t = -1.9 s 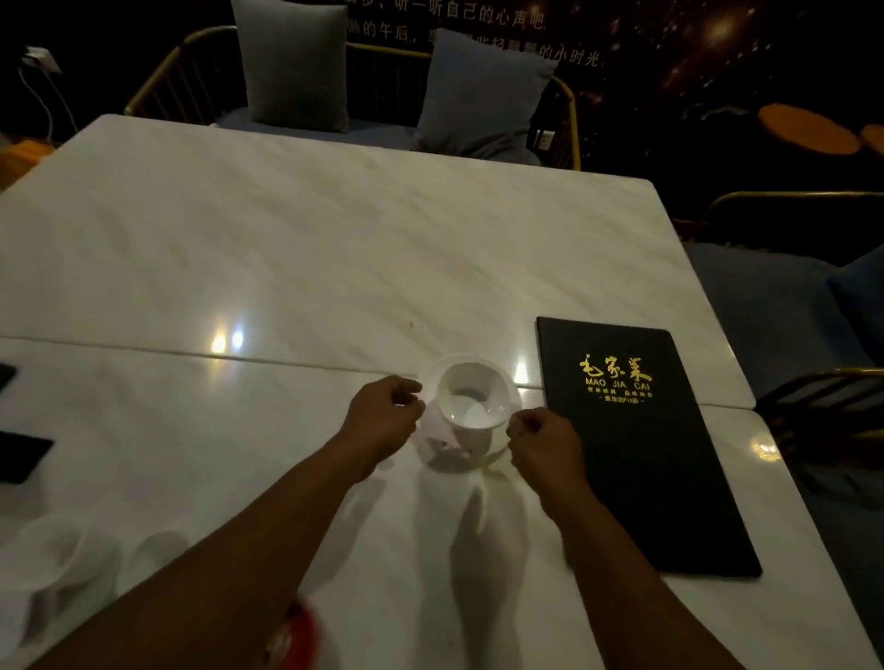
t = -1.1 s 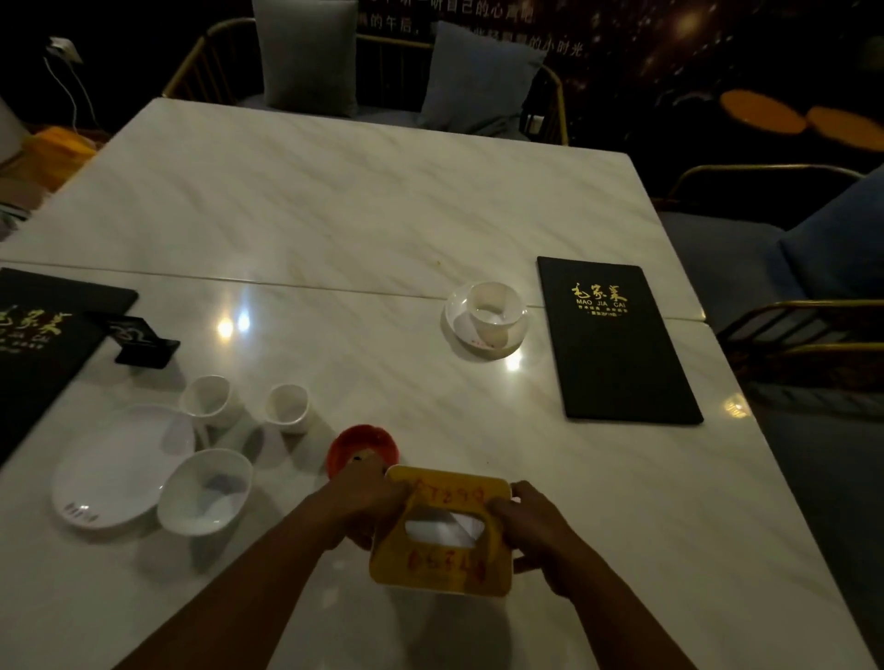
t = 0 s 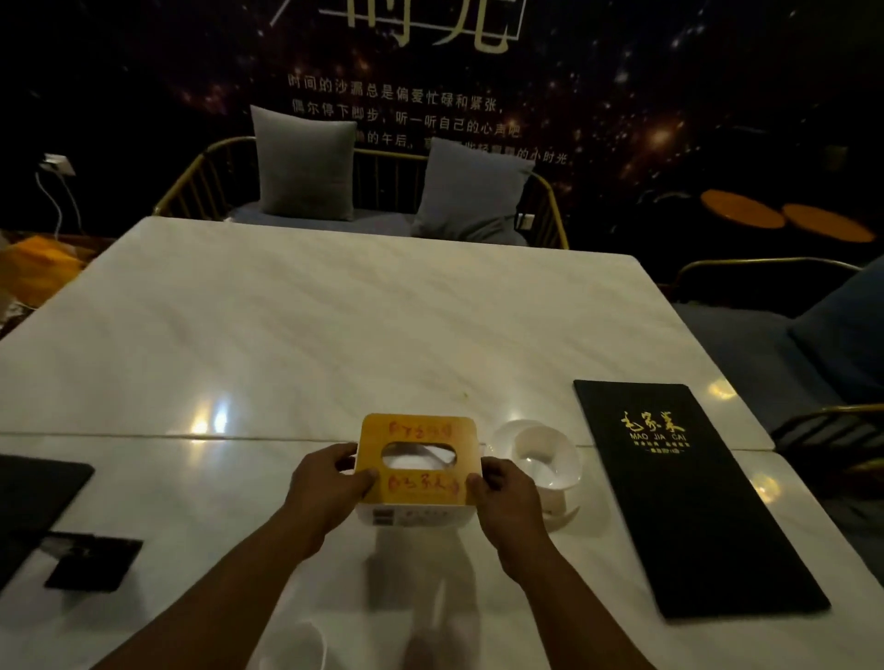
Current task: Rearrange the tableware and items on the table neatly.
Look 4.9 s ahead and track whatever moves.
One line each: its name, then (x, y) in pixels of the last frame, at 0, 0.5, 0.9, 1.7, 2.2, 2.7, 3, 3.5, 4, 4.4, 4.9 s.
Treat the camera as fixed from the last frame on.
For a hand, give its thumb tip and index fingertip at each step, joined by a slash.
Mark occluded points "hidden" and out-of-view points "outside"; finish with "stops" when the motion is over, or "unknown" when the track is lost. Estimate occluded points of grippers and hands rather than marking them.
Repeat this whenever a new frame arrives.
tissue box with yellow lid: (418, 466) (416, 455) stops
white plate: outside outside outside outside outside outside outside (111, 569) (258, 471) (268, 467) (267, 468)
left hand: (376, 468)/(362, 441) (372, 459)/(357, 432) (369, 451)/(356, 427) (246, 504)/(243, 509) outside outside outside (31, 553)/(93, 476) (203, 465)/(225, 443) (216, 465)/(233, 443) (219, 473)/(219, 456)
right hand: (473, 475)/(473, 465) (465, 460)/(464, 448) (462, 454)/(460, 443) (404, 565)/(392, 555) outside outside outside (191, 579)/(215, 538) (295, 487)/(296, 476) (311, 481)/(312, 464) (310, 472)/(309, 462)

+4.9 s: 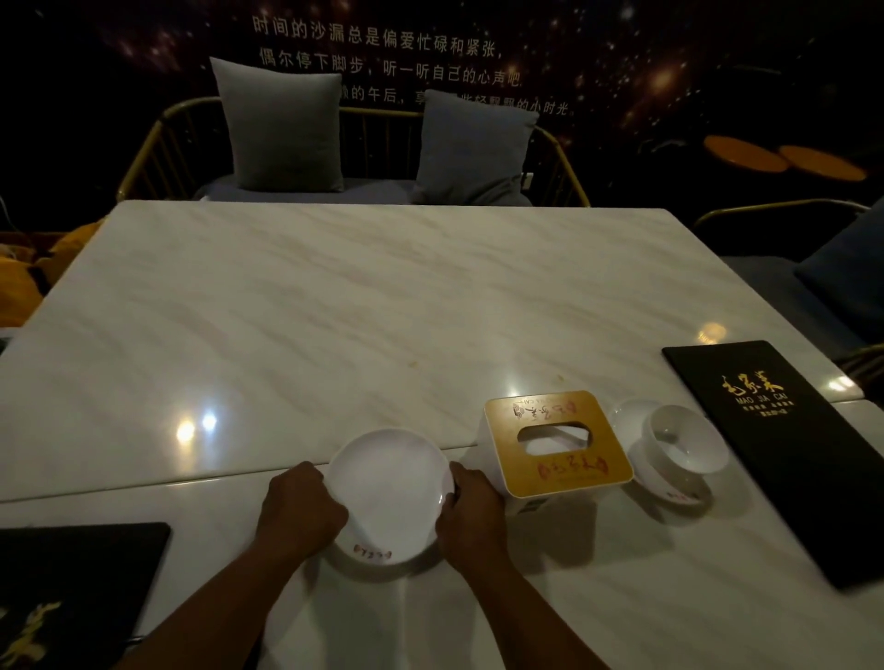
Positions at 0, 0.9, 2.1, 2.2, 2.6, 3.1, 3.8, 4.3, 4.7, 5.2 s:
white bowl: outside outside outside outside (393, 498) (391, 482) (390, 491) stops
small white cup: outside outside outside outside outside outside outside outside (443, 651) (467, 604)
small white cup: outside outside outside outside outside outside outside outside outside (658, 566)
left hand: (335, 510)/(324, 489) (371, 631)/(361, 585) outside outside/(405, 660) (359, 529)/(356, 470) (364, 517)/(353, 466) (379, 571)/(376, 593) outside outside/(443, 628) (506, 663)/(454, 542)
right hand: (441, 492)/(434, 481) outside/(463, 664) outside outside/(543, 662) (440, 513)/(422, 480) (434, 492)/(417, 462) (505, 555)/(494, 558) outside outside/(582, 656) (633, 594)/(675, 560)

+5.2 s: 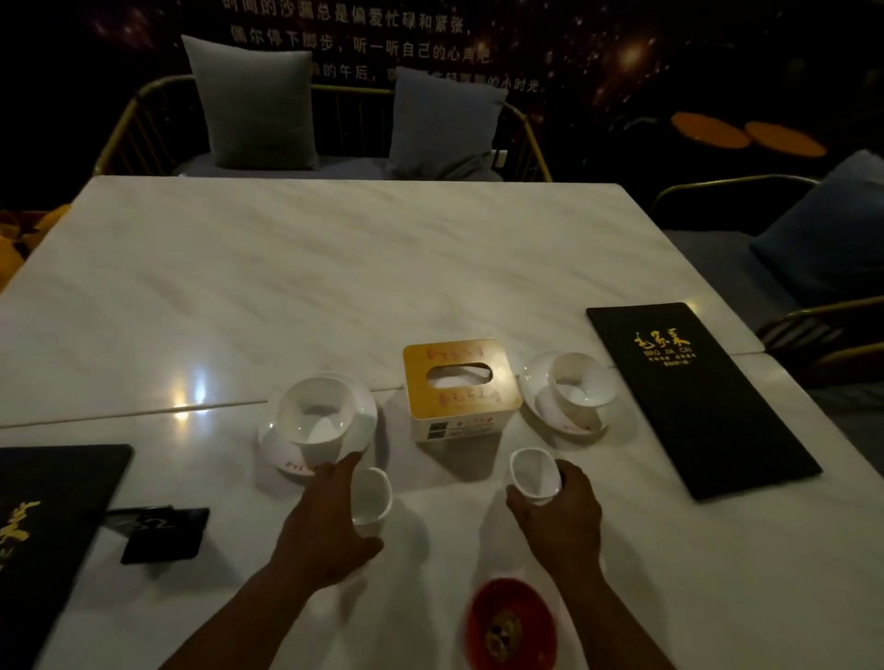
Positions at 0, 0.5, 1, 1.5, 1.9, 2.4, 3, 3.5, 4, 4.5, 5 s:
small white cup: (535, 475) (555, 448) (556, 455) stops
red ashtray: (510, 629) (510, 629) (510, 629) (510, 629) (501, 617) (481, 495) stops
left hand: (394, 539)/(362, 454) (440, 531)/(430, 465) (467, 550)/(455, 487) (464, 583)/(463, 568) (469, 610)/(466, 579) (504, 537)/(478, 482) (498, 549)/(477, 491) (259, 630)/(265, 616) outside outside outside
right hand: (505, 492)/(545, 468) (536, 464)/(567, 437) (536, 471)/(569, 445) (557, 552)/(563, 575) (529, 598)/(531, 584) (496, 509)/(501, 490) (492, 515)/(517, 484) (303, 514)/(300, 506) (128, 626)/(133, 618) outside/(99, 642) (17, 635)/(66, 619)

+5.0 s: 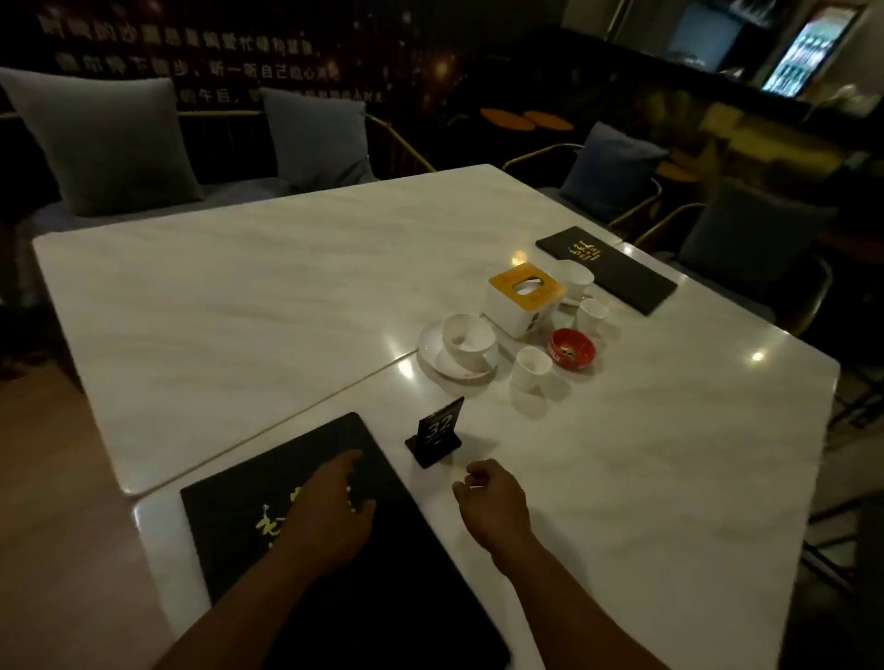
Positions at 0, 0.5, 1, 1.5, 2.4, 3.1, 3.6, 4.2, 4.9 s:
black table number sign: (437, 432) (437, 432) (439, 431) (408, 392) (405, 384) stops
black menu with gold lettering: (338, 573) (338, 573) (338, 573) (338, 573) (355, 477) (351, 501) (338, 582) (308, 546) (284, 470)
left hand: (375, 503)/(360, 445) (407, 451)/(403, 409) (434, 419)/(437, 408) (382, 389)/(378, 372) (350, 430)/(352, 404) (336, 448)/(342, 413) (301, 533)/(326, 465) (247, 533)/(288, 453) (259, 503)/(258, 413)
right hand: (457, 482)/(467, 469) (435, 467)/(463, 448) (426, 457)/(457, 432) (413, 403)/(437, 376) (387, 407)/(433, 384) (411, 427)/(446, 406) (394, 663)/(460, 651) (358, 603)/(430, 578) (344, 514)/(392, 460)

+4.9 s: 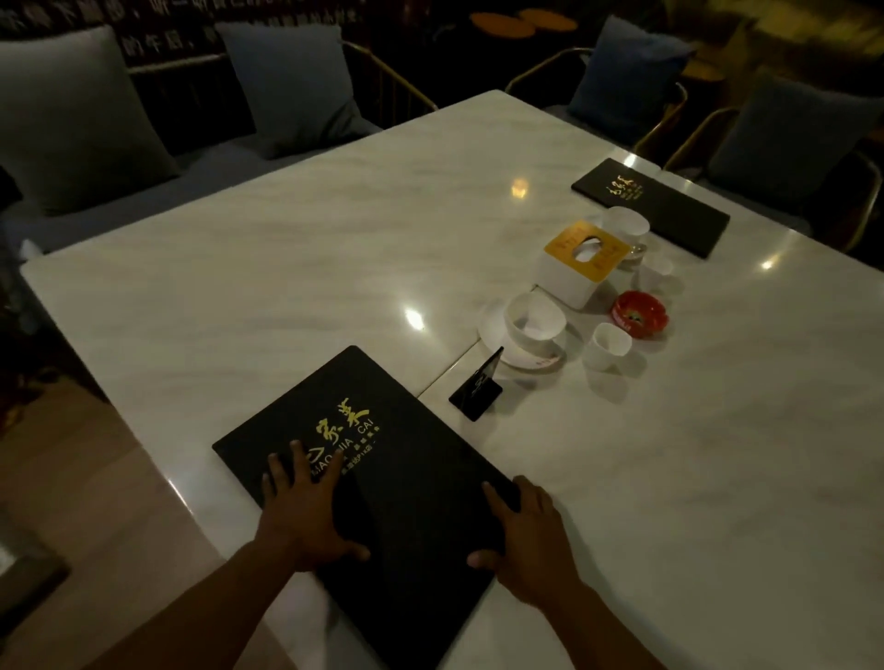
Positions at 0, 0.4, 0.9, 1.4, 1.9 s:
left hand: (368, 548)/(338, 445) (370, 537)/(330, 446) (378, 541)/(308, 459) stops
right hand: (460, 548)/(489, 476) (476, 553)/(491, 470) stops

